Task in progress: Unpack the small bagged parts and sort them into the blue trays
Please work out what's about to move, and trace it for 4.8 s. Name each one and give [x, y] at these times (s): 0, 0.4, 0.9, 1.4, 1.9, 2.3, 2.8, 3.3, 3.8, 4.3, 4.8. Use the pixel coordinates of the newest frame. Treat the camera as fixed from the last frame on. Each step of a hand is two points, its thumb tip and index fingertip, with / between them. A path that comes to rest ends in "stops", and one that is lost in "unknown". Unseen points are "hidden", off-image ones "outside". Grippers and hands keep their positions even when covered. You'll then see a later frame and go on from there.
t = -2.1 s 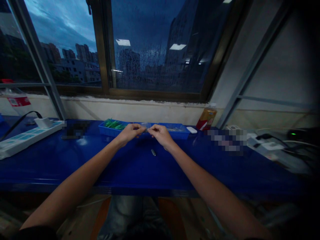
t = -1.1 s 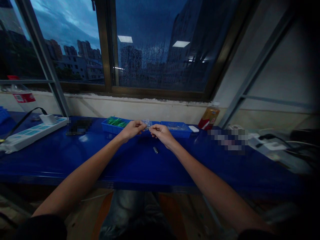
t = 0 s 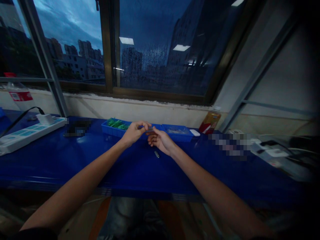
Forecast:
small clear plastic bag: [150, 129] [151, 128] [150, 129] [149, 128] [153, 129] [149, 128] [152, 130] [167, 126] [179, 122] hidden hidden
small metal cylinder: [157, 154] [157, 154] [157, 154] [157, 154] [157, 154] [157, 154] [157, 154] [157, 154] [155, 151] [149, 131] [151, 131]
left hand: [148, 128]/[147, 130] [148, 128]/[150, 131] [147, 130]/[149, 130] [148, 124]/[149, 130] [148, 130]/[151, 130] [147, 124]/[147, 131] [148, 131]/[149, 130] [153, 157]/[158, 154] [154, 151]/[154, 151] [147, 128]/[146, 130] [150, 132]/[151, 130]
right hand: [153, 127]/[149, 134] [154, 129]/[154, 128] [154, 128]/[151, 131] [154, 130]/[150, 129] [157, 125]/[151, 130] [152, 132]/[146, 129] [154, 129]/[153, 127] unknown

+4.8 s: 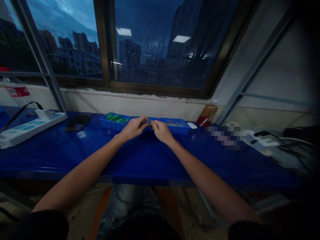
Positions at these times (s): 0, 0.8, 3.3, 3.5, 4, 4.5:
right hand: [151, 122]/[151, 128] [149, 125]/[148, 122] [155, 132]/[154, 126] [154, 132]/[153, 128] [150, 138]/[148, 128] [151, 114]/[149, 119]

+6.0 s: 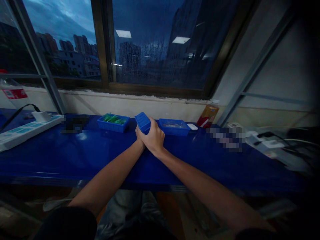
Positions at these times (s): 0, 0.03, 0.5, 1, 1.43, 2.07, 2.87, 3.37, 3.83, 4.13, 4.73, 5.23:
blue plastic tray: [143, 123] [144, 122] [146, 123] [146, 121] [147, 121] [152, 109] [144, 119] [147, 120] [148, 123] stops
blue plastic tray: [174, 127] [174, 127] [174, 127] [174, 127] [174, 127] [174, 127] [173, 125] [177, 125] [182, 124] [173, 117] [148, 121] [146, 119]
pile of empty clear bags: [174, 125] [174, 125] [174, 125] [174, 125] [174, 125] [173, 124] [172, 124] [176, 123] [180, 123] [171, 118] [148, 122] [146, 123]
right hand: [139, 128]/[149, 117] [139, 129]/[149, 117] [144, 130]/[152, 119] [146, 129]/[154, 118] [151, 127]/[155, 115] [160, 102]/[163, 101] [179, 120]/[185, 120] unknown

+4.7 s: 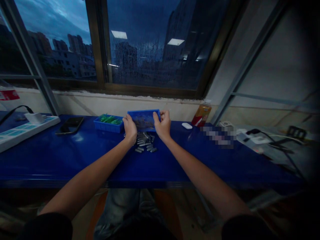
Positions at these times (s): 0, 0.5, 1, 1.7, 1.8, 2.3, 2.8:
blue plastic tray: [144, 121] [142, 119] [143, 117] [144, 112] [145, 112] [144, 113] [165, 115]
pile of empty clear bags: [144, 122] [142, 123] [143, 124] [140, 137] [141, 139] stops
left hand: [126, 115]/[130, 116] [130, 113]/[128, 112] [130, 113]/[128, 111] [130, 112]/[129, 109] [131, 112]/[130, 109] [130, 113]/[128, 110] [149, 116]/[147, 112]
right hand: [155, 113]/[159, 115] [154, 118]/[159, 120] [157, 115]/[158, 117] [159, 114]/[159, 115] [160, 114]/[161, 113] [159, 114]/[161, 113] [180, 107]/[179, 108]

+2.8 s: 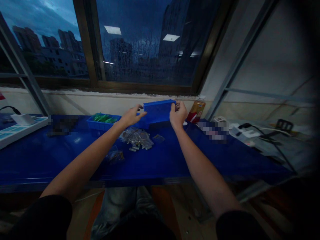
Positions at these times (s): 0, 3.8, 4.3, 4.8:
blue plastic tray: [159, 112] [166, 123] stops
bunch of green bagged parts: [104, 119] [112, 104] [123, 130] [120, 136]
left hand: [143, 113]/[141, 109] [113, 112]/[112, 104] [132, 134]/[126, 117] unknown
right hand: [174, 103]/[173, 104] [177, 119]/[178, 117] [176, 119]/[176, 117] [175, 119]/[175, 117]

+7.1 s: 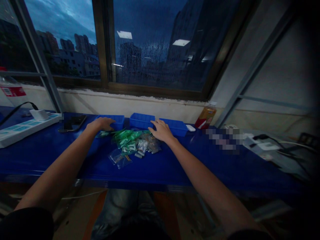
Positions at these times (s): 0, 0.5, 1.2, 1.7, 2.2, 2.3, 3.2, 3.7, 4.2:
blue plastic tray: [111, 122] [111, 122] [121, 113] [110, 116] [119, 122] [119, 122] [115, 121] stops
left hand: [113, 130]/[115, 122] [113, 130]/[114, 125] [124, 124]/[128, 121] [114, 125]/[117, 118] [124, 123]/[128, 117] [128, 121]/[134, 114] [130, 124]/[134, 120] [131, 124]/[134, 121] [132, 128]/[132, 127]
right hand: [150, 127]/[151, 121] [150, 128]/[151, 121] [147, 126]/[149, 117] [151, 126]/[152, 122] [155, 126]/[153, 124] [155, 126]/[153, 124] [153, 127]/[154, 125] [154, 127]/[154, 125] [155, 120]/[156, 114]

